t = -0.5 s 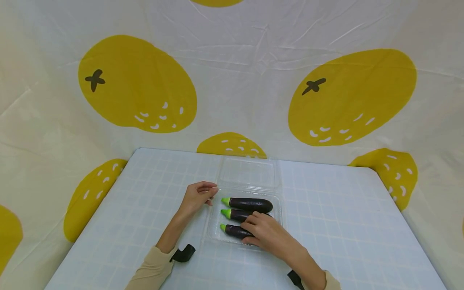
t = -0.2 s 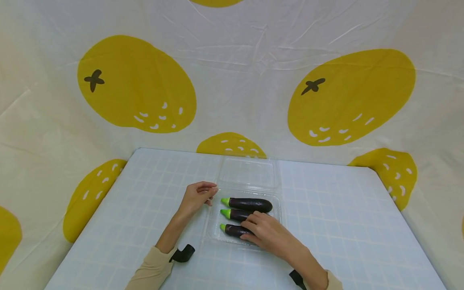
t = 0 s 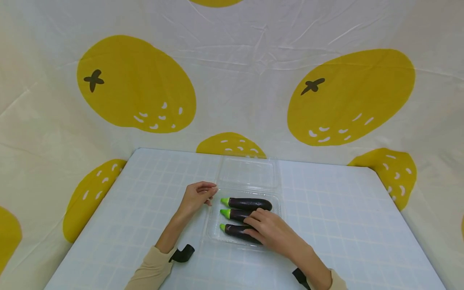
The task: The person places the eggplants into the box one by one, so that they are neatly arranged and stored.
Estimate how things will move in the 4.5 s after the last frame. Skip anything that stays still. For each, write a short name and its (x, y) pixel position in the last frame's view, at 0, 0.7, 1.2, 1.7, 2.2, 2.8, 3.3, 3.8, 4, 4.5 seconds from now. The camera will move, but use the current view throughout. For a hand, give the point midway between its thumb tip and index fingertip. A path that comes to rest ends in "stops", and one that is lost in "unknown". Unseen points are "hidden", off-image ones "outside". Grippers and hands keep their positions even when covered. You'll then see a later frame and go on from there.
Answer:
clear plastic box with hinged lid: (246, 204) (246, 204) (246, 204) (246, 204) (246, 204) (247, 204) (247, 203) (247, 196) (248, 194) (249, 193)
left hand: (215, 189) (215, 189) (215, 190) (215, 187) (214, 179) stops
right hand: (244, 231) (261, 210) (272, 196) (277, 187) (281, 182) (278, 182) (279, 181) (281, 178) stops

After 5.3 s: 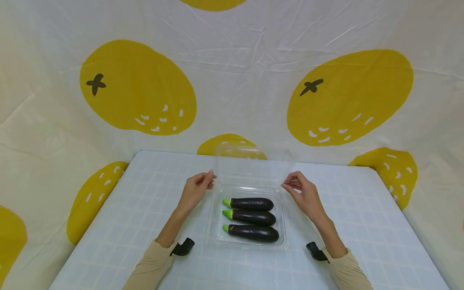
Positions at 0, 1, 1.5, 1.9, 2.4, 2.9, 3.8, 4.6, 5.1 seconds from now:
clear plastic box with hinged lid: (251, 196) (250, 210) (249, 212) stops
left hand: (213, 177) (210, 185) (211, 196) (212, 199) (211, 202) (211, 207) (209, 232) (208, 244) (208, 244)
right hand: (286, 186) (286, 194) (287, 199) (287, 203) (289, 207) (289, 216) (290, 237) (288, 253) (289, 252)

